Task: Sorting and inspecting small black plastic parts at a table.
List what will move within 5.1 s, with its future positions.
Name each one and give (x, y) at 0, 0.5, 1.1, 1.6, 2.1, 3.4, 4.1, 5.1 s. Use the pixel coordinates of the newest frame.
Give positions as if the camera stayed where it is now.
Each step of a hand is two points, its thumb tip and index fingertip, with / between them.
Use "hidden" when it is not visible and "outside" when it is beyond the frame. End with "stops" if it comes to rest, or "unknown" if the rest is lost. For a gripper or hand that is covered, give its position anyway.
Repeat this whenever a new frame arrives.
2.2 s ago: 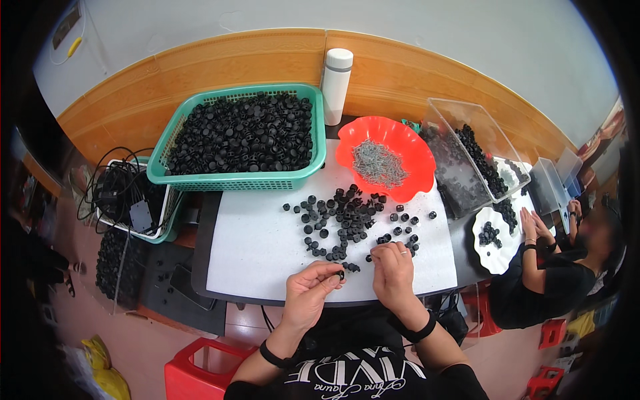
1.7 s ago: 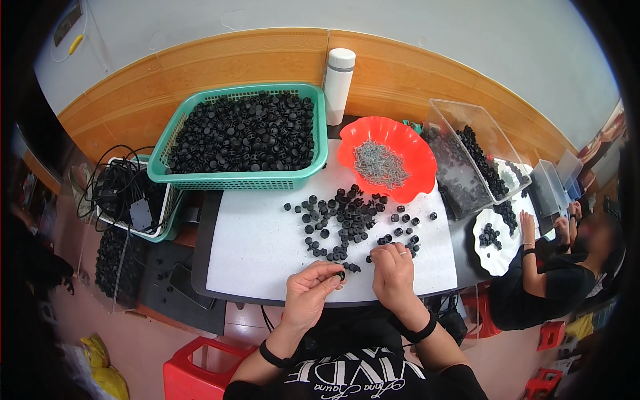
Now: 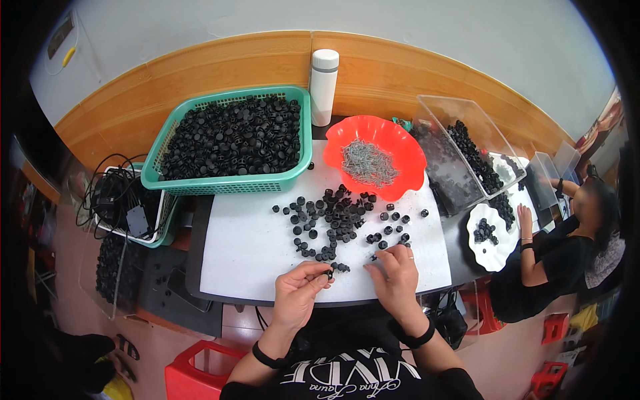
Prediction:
black plastic cap: (329, 274) (335, 276) (338, 283) stops
left hand: (324, 279)/(328, 266) (323, 278)/(330, 264) (327, 285)/(335, 270) (328, 286)/(335, 274) (329, 287)/(335, 274) (328, 288)/(334, 279) (329, 290)/(336, 280) (331, 284)/(337, 273)
right hand: (373, 267)/(377, 255) (344, 285)/(347, 275) (343, 290)/(347, 282) (342, 290)/(345, 283) (341, 293)/(348, 285) (339, 292)/(343, 289) (336, 292)/(346, 286) (340, 289)/(345, 283)

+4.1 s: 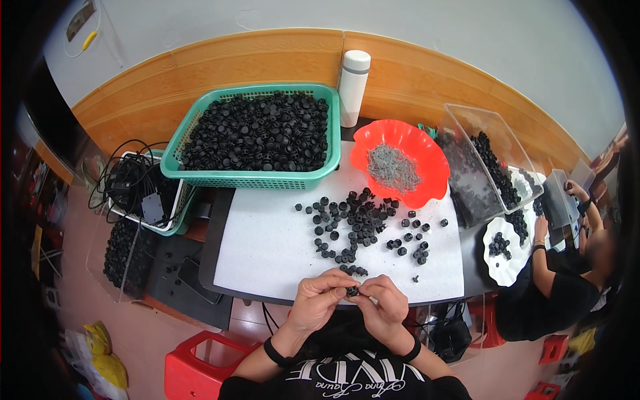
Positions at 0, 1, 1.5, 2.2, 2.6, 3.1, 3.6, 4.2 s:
left hand: (345, 292)/(353, 283) (347, 287)/(354, 275) (335, 282)/(341, 261) (321, 281)/(330, 271) (322, 277)/(329, 267) (333, 278)/(339, 268) stops
right hand: (351, 295)/(362, 290) (355, 292)/(362, 287) (292, 185)/(299, 167) (354, 241)/(354, 236) (378, 273)/(383, 269) (354, 230)/(353, 228) (347, 229)/(342, 225) (363, 226)/(358, 222)

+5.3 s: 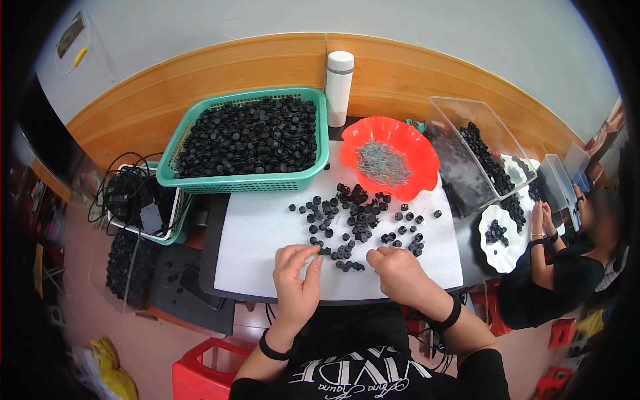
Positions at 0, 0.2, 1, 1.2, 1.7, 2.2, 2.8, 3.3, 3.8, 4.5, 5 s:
black plastic cap: hidden hidden hidden hidden hidden (363, 277) (366, 283) (367, 285) (366, 289) stops
small black plastic insert: hidden (378, 269) (387, 274) (389, 275) (389, 276) hidden hidden hidden hidden hidden hidden
left hand: (319, 261)/(318, 248) (314, 251)/(314, 235) (348, 272)/(351, 261) (361, 291)/(368, 279) (357, 300)/(368, 286) (353, 280)/(363, 266) (354, 284)/(363, 271) (358, 287)/(366, 277) (353, 286)/(362, 278) (354, 288)/(361, 281) (355, 290)/(361, 285)
right hand: (384, 272)/(379, 267) (382, 273)/(385, 271) (392, 280)/(390, 271) (389, 281)/(390, 270) (390, 281)/(390, 274) (376, 289)/(381, 281) (372, 291)/(376, 285) (374, 293)/(374, 286) (371, 298)/(373, 293) (369, 300)/(371, 295) (367, 301)/(370, 298)

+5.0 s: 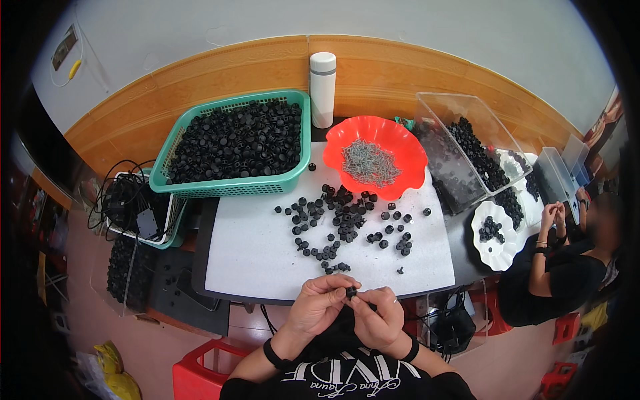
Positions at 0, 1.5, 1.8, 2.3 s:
left hand: (341, 290)/(346, 285) (343, 292)/(349, 289) (343, 287)/(348, 269) (300, 274)/(308, 257)
right hand: (353, 302)/(354, 299) (352, 299)/(363, 292) (356, 295)/(354, 281) (268, 160)/(269, 141)

